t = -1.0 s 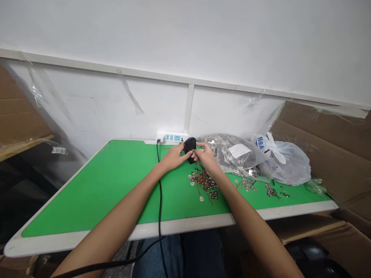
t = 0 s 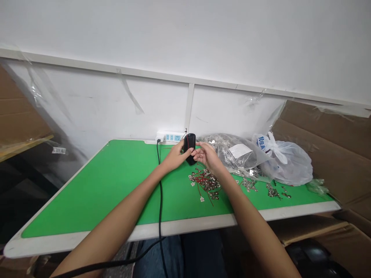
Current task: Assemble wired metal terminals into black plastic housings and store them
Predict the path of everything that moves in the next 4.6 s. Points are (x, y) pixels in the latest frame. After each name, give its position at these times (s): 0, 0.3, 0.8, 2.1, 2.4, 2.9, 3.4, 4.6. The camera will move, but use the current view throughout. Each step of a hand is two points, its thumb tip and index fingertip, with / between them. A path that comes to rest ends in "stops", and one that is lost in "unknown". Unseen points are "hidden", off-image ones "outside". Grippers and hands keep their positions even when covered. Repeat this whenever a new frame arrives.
black plastic housing: (190, 148) (187, 144) (187, 147) (190, 151) (191, 152) (191, 150) (190, 149) (185, 141)
wired metal terminal: (194, 150) (196, 143) (197, 143) (192, 151) (192, 152) (192, 149) (192, 146) (195, 138)
left hand: (193, 148)/(193, 143) (190, 142)/(189, 141) (189, 145)/(192, 145) (184, 140)/(194, 140) (190, 144)/(194, 141) (193, 147)/(194, 139) (191, 146)/(193, 147) (188, 142)/(184, 135)
right hand: (197, 143)/(197, 144) (199, 146)/(200, 143) (199, 145)/(198, 143) (195, 152)/(193, 154) (195, 152)/(192, 154) (196, 151)/(198, 145) (199, 155)/(193, 148) (203, 147)/(199, 145)

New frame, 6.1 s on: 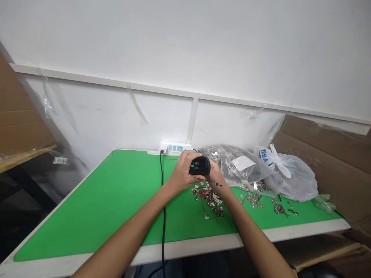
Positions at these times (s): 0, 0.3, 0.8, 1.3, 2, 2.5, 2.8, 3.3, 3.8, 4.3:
black plastic housing: (199, 166) (200, 166) (198, 165) (198, 166) (194, 165) (197, 165) (196, 165) (182, 154) (180, 156) (184, 158)
wired metal terminal: hidden hidden hidden hidden hidden hidden hidden hidden (188, 162) (195, 167)
left hand: (204, 183)/(203, 156) (204, 182)/(203, 156) (201, 178)/(202, 158) (200, 178)/(202, 159) (193, 177)/(198, 157) (195, 178)/(198, 158) unknown

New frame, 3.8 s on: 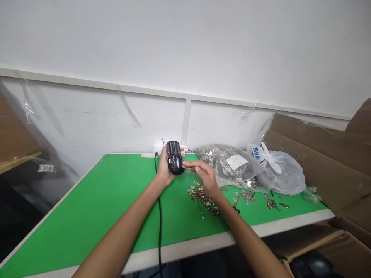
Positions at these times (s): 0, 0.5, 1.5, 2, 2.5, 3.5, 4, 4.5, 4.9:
black plastic housing: (174, 158) (179, 160) (187, 162) (200, 166) (197, 174) (197, 173) (194, 171) stops
wired metal terminal: (182, 164) (189, 168) hidden hidden hidden hidden hidden hidden hidden
left hand: (166, 144)/(182, 149) (170, 146)/(187, 149) (186, 153)/(189, 155) (197, 173)/(196, 161) (192, 181)/(195, 167) (195, 177)/(194, 167) (194, 174)/(192, 164) stops
right hand: (195, 166)/(186, 166) (195, 164)/(192, 171) (184, 171)/(190, 164) (194, 172)/(200, 163) (187, 180)/(196, 169) unknown

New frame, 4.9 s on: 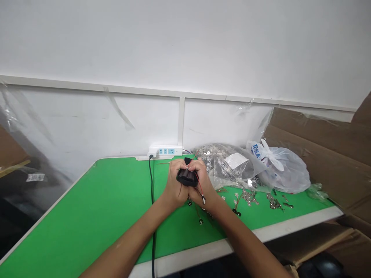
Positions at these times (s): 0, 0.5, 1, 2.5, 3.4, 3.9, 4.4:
black plastic housing: (187, 175) (189, 173) (191, 168) (187, 169) (183, 171) (182, 170) (184, 168)
left hand: (188, 177)/(187, 168) (187, 174)/(187, 167) (193, 175)/(189, 164) (193, 186)/(192, 159) (165, 164)/(192, 167) (170, 158)/(191, 166) (171, 160)/(190, 163)
right hand: (189, 184)/(188, 172) (188, 181)/(190, 170) (186, 175)/(190, 164) (191, 167)/(187, 173) (183, 173)/(182, 181) (182, 172)/(181, 180) (184, 170)/(181, 174)

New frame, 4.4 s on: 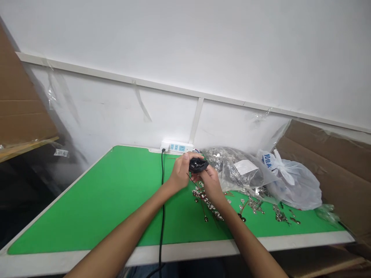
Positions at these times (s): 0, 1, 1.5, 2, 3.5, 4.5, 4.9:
black plastic housing: (198, 164) (196, 167) (197, 167) (191, 164) (189, 161) (192, 164) (197, 169)
left hand: (188, 155)/(203, 160) (186, 158)/(200, 163) (187, 157)/(201, 164) (182, 154)/(197, 161) (182, 146)/(193, 162) (189, 149)/(199, 162) (191, 158)/(201, 164)

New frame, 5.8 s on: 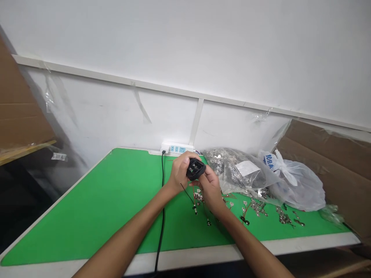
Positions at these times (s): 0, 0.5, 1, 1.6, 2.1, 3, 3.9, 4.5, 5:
black plastic housing: (195, 169) (198, 169) (188, 161) (192, 164) (193, 168) (194, 169) (192, 166) stops
wired metal terminal: hidden hidden (207, 162) (200, 172) (202, 167) (218, 162) hidden hidden hidden
left hand: (188, 157)/(200, 163) (190, 158)/(202, 165) (178, 146)/(194, 157) (184, 148)/(199, 160) (188, 150)/(202, 165) (188, 150)/(201, 163) (183, 147)/(200, 162) stops
right hand: (197, 169)/(193, 170) (199, 169)/(196, 172) (210, 161)/(210, 169) (214, 163)/(207, 176) (205, 166)/(206, 178) (220, 160)/(216, 180) (207, 168)/(212, 179) (199, 168)/(204, 182) (197, 169)/(204, 181)

